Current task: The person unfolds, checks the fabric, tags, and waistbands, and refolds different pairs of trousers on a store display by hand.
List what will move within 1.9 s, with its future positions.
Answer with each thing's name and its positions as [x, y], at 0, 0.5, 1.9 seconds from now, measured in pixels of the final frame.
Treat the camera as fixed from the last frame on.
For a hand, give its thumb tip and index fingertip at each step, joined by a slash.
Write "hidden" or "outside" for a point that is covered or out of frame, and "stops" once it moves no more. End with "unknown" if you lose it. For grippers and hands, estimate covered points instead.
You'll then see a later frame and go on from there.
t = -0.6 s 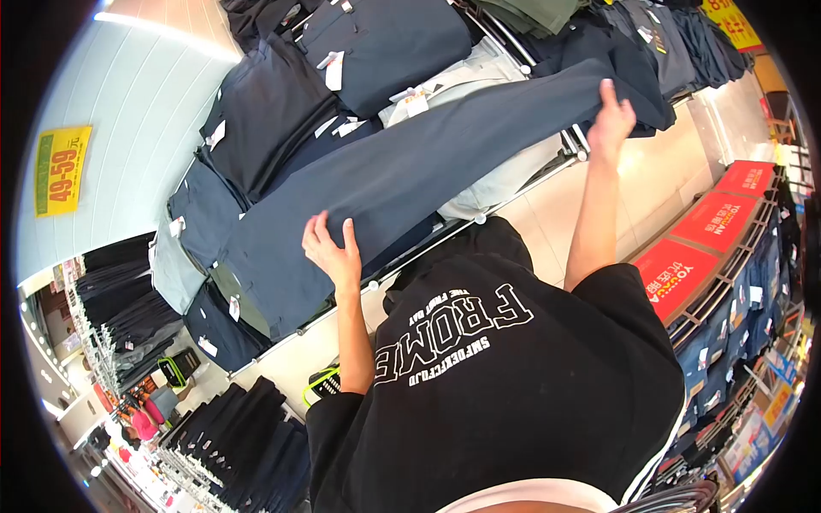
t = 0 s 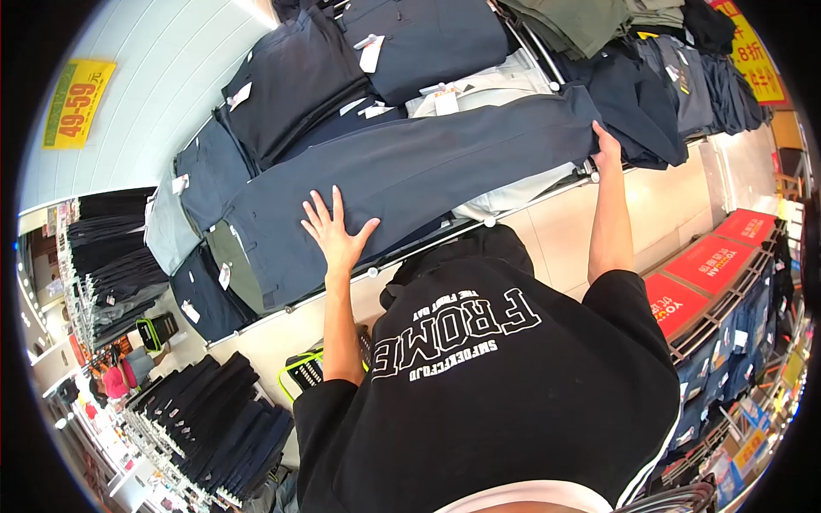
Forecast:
blue-gray trousers: [391, 173] [404, 174] [405, 163]
right hand: [593, 118]/[592, 122] [609, 88]/[608, 91] [589, 108]/[599, 115]

